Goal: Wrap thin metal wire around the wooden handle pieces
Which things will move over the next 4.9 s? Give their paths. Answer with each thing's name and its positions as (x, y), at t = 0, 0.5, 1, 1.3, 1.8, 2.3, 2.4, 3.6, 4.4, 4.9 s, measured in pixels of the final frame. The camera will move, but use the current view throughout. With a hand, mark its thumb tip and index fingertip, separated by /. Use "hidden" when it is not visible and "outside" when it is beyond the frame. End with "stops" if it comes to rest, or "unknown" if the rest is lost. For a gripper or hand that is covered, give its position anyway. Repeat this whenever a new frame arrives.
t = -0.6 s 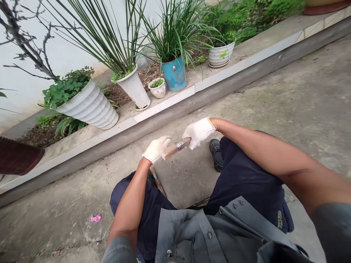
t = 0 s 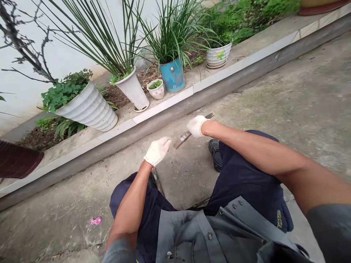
wooden-handled brush with metal band: (186, 135) (178, 125) (189, 138) (187, 143) (184, 123) (186, 140) (180, 132) (176, 124) (185, 152) (177, 120)
thin metal wire: (175, 139) (173, 134) (176, 141) (175, 144) (176, 135) hidden hidden (172, 134) (175, 148) (174, 134)
left hand: (170, 141)/(172, 145) (173, 142)/(175, 148) (169, 142)/(170, 146) (169, 144)/(171, 144) (172, 145)/(172, 149) (173, 147)/(175, 147) (172, 144)/(174, 148) (173, 144)/(173, 151) (170, 144)/(169, 146) (175, 147)/(174, 151)
right hand: (195, 137)/(193, 135) (184, 131)/(186, 128) (195, 139)/(193, 137) (197, 149)/(195, 145) (191, 128)/(192, 124) (196, 146)/(192, 144) (187, 139)/(184, 138) (179, 134)/(177, 133) (197, 153)/(195, 150) (183, 126)/(184, 123)

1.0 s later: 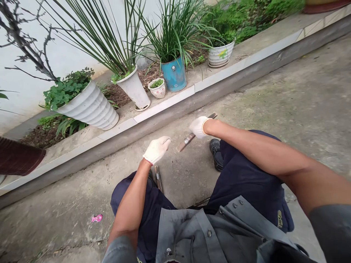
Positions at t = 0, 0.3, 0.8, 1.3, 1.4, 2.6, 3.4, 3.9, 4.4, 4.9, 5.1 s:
wooden-handled brush with metal band: (190, 137) (188, 142) (185, 122) (187, 139) (181, 131) (177, 123) (186, 151) (178, 119) (185, 147) (181, 120) (180, 123)
thin metal wire: (177, 140) (176, 143) (177, 134) hidden hidden (173, 133) (176, 147) (175, 133) (176, 145) (175, 132) (177, 142)
left hand: (169, 141)/(171, 145) (170, 143)/(172, 143) (173, 144)/(173, 148) (174, 146)/(175, 146) (173, 143)/(174, 147) (174, 143)/(174, 150) (171, 143)/(170, 145) (176, 146)/(175, 150) (173, 144)/(172, 146) (175, 145)/(175, 147) (173, 143)/(173, 144)
right hand: (196, 138)/(194, 137) (198, 148)/(196, 144) (192, 127)/(193, 124) (197, 145)/(193, 143) (188, 138)/(185, 137) (180, 133)/(178, 132) (198, 152)/(196, 150) (184, 125)/(185, 122) (196, 150)/(194, 147) (188, 125)/(188, 121) unknown

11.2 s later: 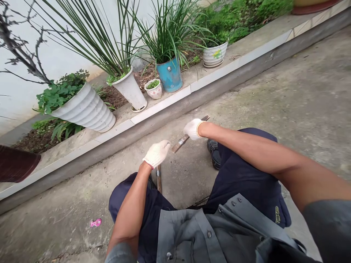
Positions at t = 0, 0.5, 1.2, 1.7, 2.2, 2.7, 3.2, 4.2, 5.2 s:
wooden-handled brush with metal band: (184, 139) (173, 134) (183, 148) (172, 119) (186, 143) (172, 119) (185, 147) hidden hidden
thin metal wire: (174, 143) (174, 145) (174, 147) (166, 129) (175, 142) (169, 130) (177, 148) (175, 145) (176, 145)
right hand: (194, 137)/(192, 137) (181, 143)/(180, 140) (197, 146)/(194, 146) (176, 129)/(176, 127) (196, 141)/(193, 140) (174, 128)/(177, 127) (192, 146)/(189, 145) unknown

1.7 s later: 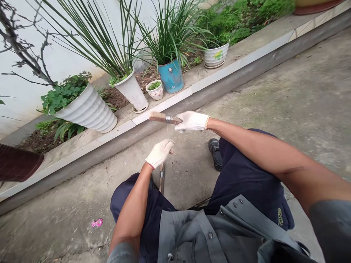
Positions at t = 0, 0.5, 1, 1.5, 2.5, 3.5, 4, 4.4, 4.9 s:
wooden-handled brush with metal band: (173, 120) (187, 143) (173, 120) (186, 148) hidden hidden (183, 150) (175, 122) (185, 155)
thin metal wire: (167, 130) (176, 143) (170, 131) (178, 149) (177, 146) (177, 146) (175, 149) (173, 135) (177, 151)
left hand: (172, 143)/(175, 148) (168, 143)/(171, 148) (172, 143)/(174, 151) (173, 147)/(173, 151) (171, 145)/(173, 149) (172, 147)/(173, 150) (172, 147)/(170, 153) (174, 148)/(173, 156) (171, 147)/(172, 151)
right hand: (177, 129)/(177, 128) (198, 142)/(195, 141) (175, 129)/(178, 128) (194, 146)/(191, 145) unknown

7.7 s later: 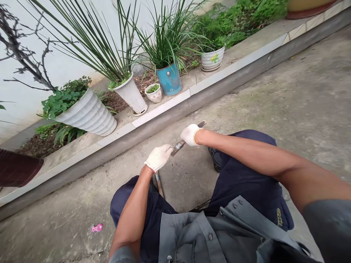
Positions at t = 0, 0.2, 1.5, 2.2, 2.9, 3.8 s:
wooden-handled brush with metal band: (182, 143) (183, 153) (175, 141) (184, 146) (173, 122) (172, 124)
thin metal wire: (175, 148) (175, 150) hidden (173, 146) (171, 135) (169, 136)
right hand: (190, 142)/(187, 141) (194, 151)/(192, 151) (184, 146)/(184, 144) (195, 145)/(193, 145) (181, 127)/(181, 125) (178, 130)/(180, 128)

